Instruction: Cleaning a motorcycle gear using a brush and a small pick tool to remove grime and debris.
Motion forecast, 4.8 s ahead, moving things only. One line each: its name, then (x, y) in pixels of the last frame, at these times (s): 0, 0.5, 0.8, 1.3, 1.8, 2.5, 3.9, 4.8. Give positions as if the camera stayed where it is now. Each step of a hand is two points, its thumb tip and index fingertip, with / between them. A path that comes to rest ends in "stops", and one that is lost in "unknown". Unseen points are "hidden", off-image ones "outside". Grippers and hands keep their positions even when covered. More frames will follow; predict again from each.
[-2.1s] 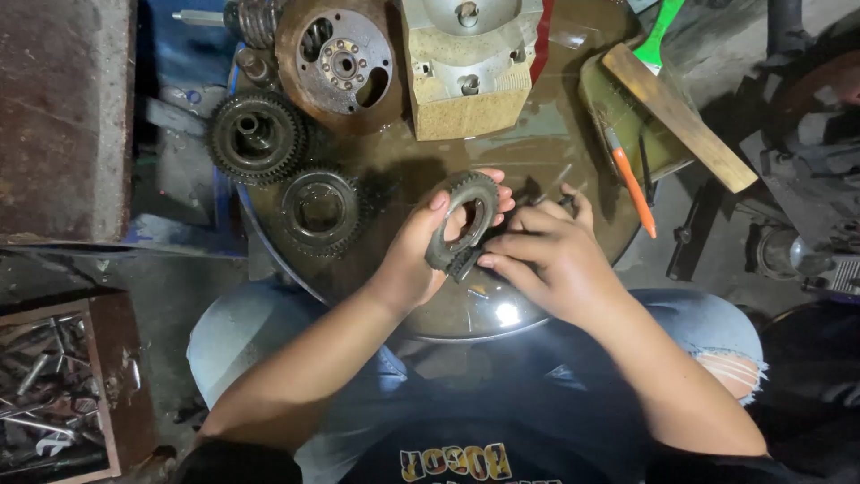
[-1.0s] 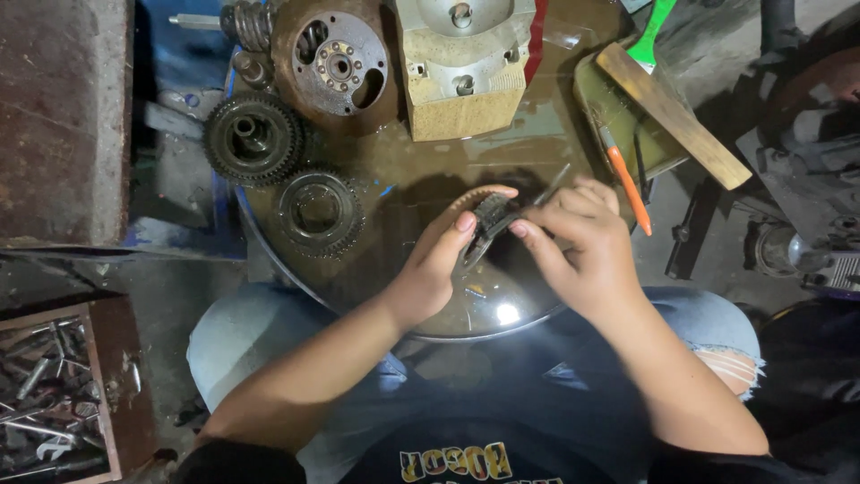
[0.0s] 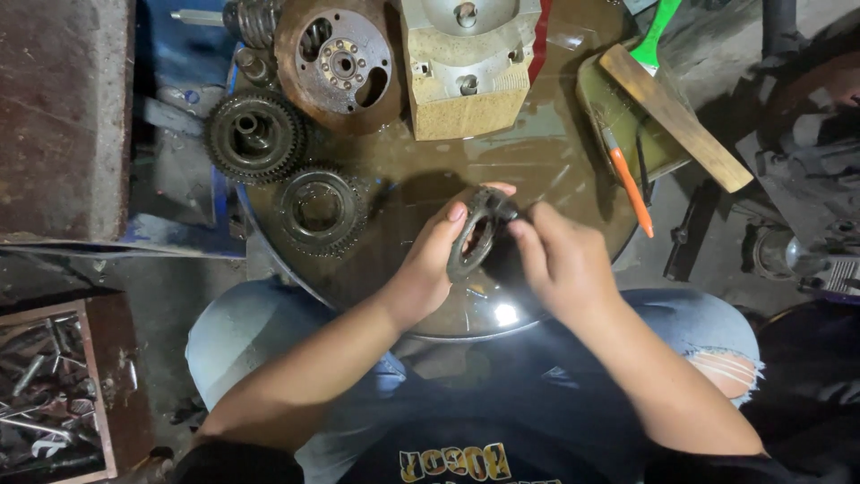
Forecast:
toothed metal ring gear: (477, 234) (474, 229) (447, 211) (439, 207) (442, 211) (438, 212) (439, 206) (448, 214)
small black wire brush: (519, 219) (495, 245) (472, 255) (473, 256) (471, 261) (528, 211) (544, 204) (493, 244)
left hand: (456, 206)/(504, 189) (455, 203)/(504, 185) (401, 175)/(476, 156) (405, 185)/(469, 155) (414, 193)/(471, 160) (396, 192)/(469, 155) (400, 181)/(468, 153) (420, 184)/(480, 162)
right hand: (516, 229)/(527, 242) (490, 257)/(502, 264) (475, 264)/(490, 266) (477, 263)/(495, 270) (475, 266)/(494, 275) (531, 223)/(525, 232) (546, 213)/(536, 200) (496, 256)/(491, 252)

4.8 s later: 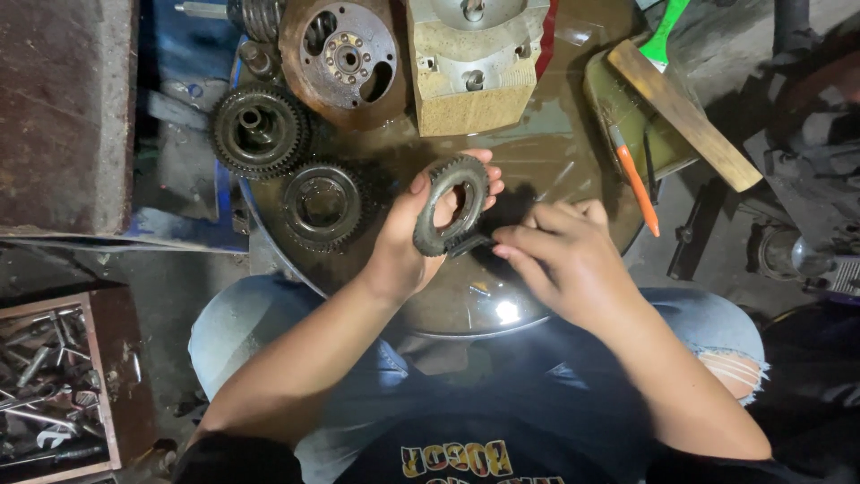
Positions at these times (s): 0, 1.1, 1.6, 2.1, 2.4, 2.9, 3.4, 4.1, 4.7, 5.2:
toothed metal ring gear: (451, 206) (460, 211) (458, 206) (481, 223) (480, 225) (476, 224) (444, 200) (421, 191) (432, 199) (425, 192)
small black wire brush: (497, 237) (485, 246) (523, 205) (512, 229) (536, 203) (521, 217) (490, 239) (516, 203) (501, 238) (533, 205)
left hand: (423, 174)/(485, 153) (434, 176)/(491, 161) (438, 177)/(488, 160) (471, 199)/(513, 184) (469, 198)/(513, 187) (467, 195)/(515, 183) (405, 170)/(475, 145) (371, 165)/(449, 130) (381, 189)/(465, 141) (376, 183)/(452, 137)
right hand: (500, 249)/(495, 245) (492, 255)/(487, 254) (530, 212)/(529, 208) (513, 246)/(517, 239) (539, 214)/(540, 208) (519, 230)/(515, 223) (492, 239)/(483, 242) (522, 212)/(514, 208) (509, 240)/(485, 223) (544, 216)/(527, 196)

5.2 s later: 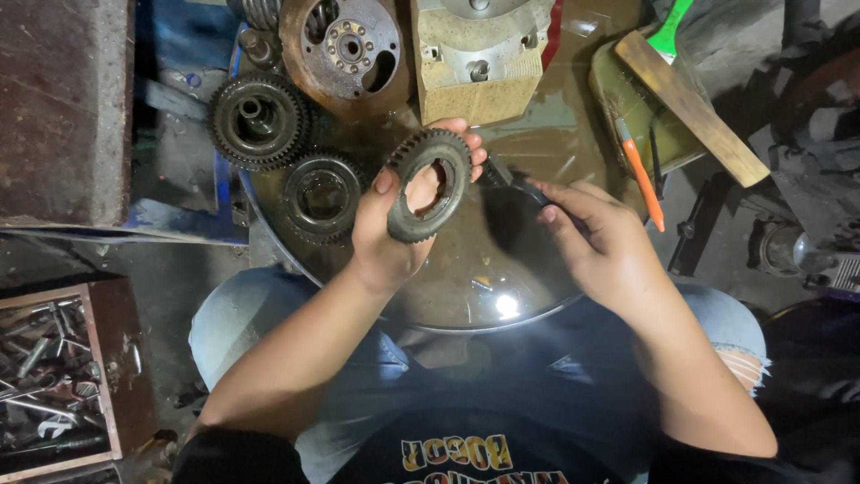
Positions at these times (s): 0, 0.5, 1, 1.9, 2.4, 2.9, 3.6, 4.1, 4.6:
toothed metal ring gear: (429, 186) (444, 187) (467, 172) (489, 238) (498, 249) (499, 222) (481, 181) (450, 163) (451, 163)
small black wire brush: (540, 198) (592, 154) (663, 139) (664, 153) stops
orange-handled paintbrush: (633, 161) (633, 161) (633, 161) (633, 161) (633, 161) (633, 161) (633, 161) (639, 163) (672, 134)
left hand: (380, 176)/(456, 130) (425, 164)/(470, 127) (476, 195)/(489, 147) (513, 262)/(525, 189) (507, 265)/(525, 230) (496, 230)/(507, 214) (463, 186)/(469, 161) (441, 163)/(438, 141) (442, 160)/(439, 139)
right hand: (548, 211)/(531, 191) (605, 180)/(597, 143) (674, 148)/(665, 119) (515, 252)/(511, 225) (517, 260)/(517, 248) (521, 227)/(529, 215) (615, 183)/(640, 151) (648, 186)/(673, 174) (694, 138)/(707, 129)

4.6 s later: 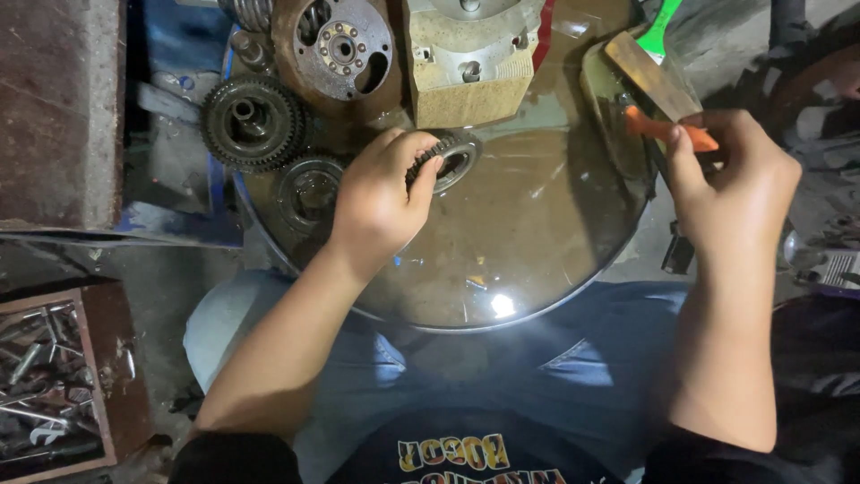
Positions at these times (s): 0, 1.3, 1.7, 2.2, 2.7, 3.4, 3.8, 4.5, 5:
orange-handled paintbrush: (653, 128) (746, 94) (756, 93) (760, 92) (769, 90) (770, 88) (760, 88) (670, 117) (675, 114)
right hand: (682, 137)/(694, 129) (781, 108)/(771, 91) (784, 115)/(775, 85) (795, 123)/(782, 85) (806, 129)/(792, 91) (805, 130)/(793, 89) (792, 119)/(777, 83) (692, 118)/(684, 108) (703, 115)/(687, 106)

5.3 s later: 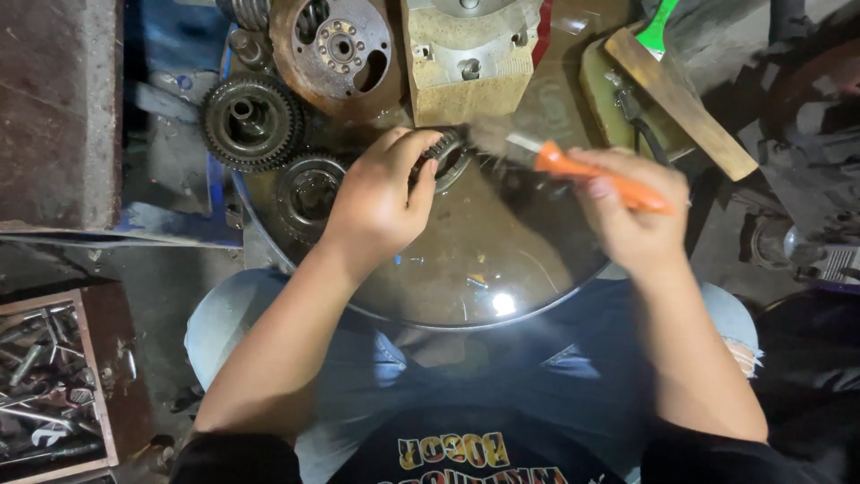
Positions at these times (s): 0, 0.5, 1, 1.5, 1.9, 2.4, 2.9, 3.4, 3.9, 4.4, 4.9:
toothed metal ring gear: (443, 159) (443, 158) (443, 162) (446, 153) (441, 158) (453, 164) (457, 160) (456, 138) (453, 136) (444, 128) (440, 125)
orange-handled paintbrush: (566, 164) (535, 162) (518, 184) (504, 204) (490, 214) (568, 167) (574, 164) (536, 200) (519, 215) (555, 179) (587, 157)
left hand: (436, 161)/(440, 138) (437, 162)/(438, 137) (435, 161)/(437, 138) (437, 159)/(430, 138) (430, 156)/(420, 141) (435, 159)/(427, 144) (438, 155)/(426, 138) (418, 140)/(411, 124) (423, 143)/(414, 124) (403, 136)/(402, 120) (404, 132)/(400, 115)
right hand: (588, 177)/(572, 161) (557, 176)/(540, 158) (540, 189)/(520, 176) (526, 202)/(507, 194) (504, 222)/(490, 211) (589, 174)/(570, 163) (605, 166)/(579, 158) (565, 192)/(542, 194) (543, 223)/(518, 208) (580, 175)/(553, 176) (625, 147)/(589, 152)

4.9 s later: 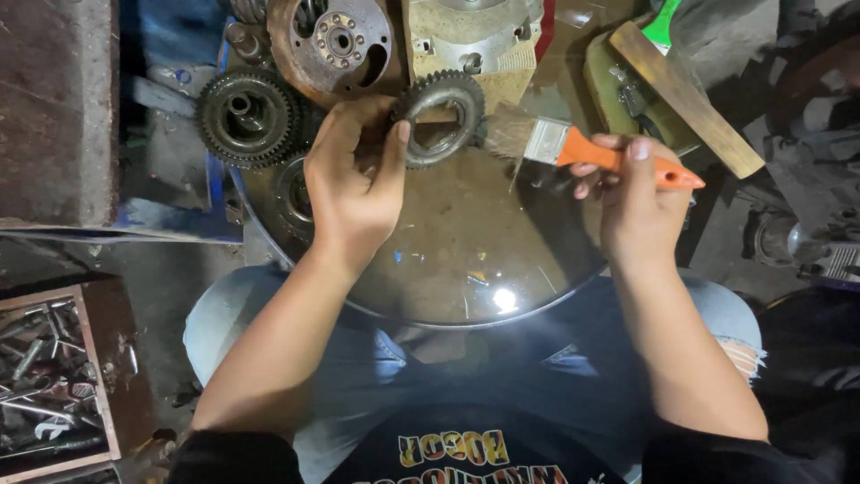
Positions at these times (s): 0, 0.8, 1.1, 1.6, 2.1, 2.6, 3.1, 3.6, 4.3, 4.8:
toothed metal ring gear: (438, 120) (443, 126) (407, 110) (242, 67) (214, 88) (219, 99) (229, 105) stops
orange-handled paintbrush: (589, 152) (567, 177) (626, 143) (671, 125) (720, 102) (728, 92) (720, 97) (709, 94) (693, 101) (690, 103)
left hand: (401, 126)/(397, 109) (414, 131)/(412, 115) (374, 123)/(363, 92) (193, 70)/(183, 54) (165, 83)/(160, 68) (172, 90)/(171, 84) (181, 102)/(174, 102) (182, 104)/(173, 100) (346, 218)/(281, 141) (343, 202)/(274, 138)
right hand: (627, 141)/(590, 146) (598, 163)/(583, 169) (672, 133)/(644, 134) (715, 121)/(689, 121) (772, 100)/(750, 95) (790, 96)/(758, 88) (764, 97)/(762, 90) (752, 94)/(745, 88) (734, 102)/(727, 97) (727, 102)/(726, 97)

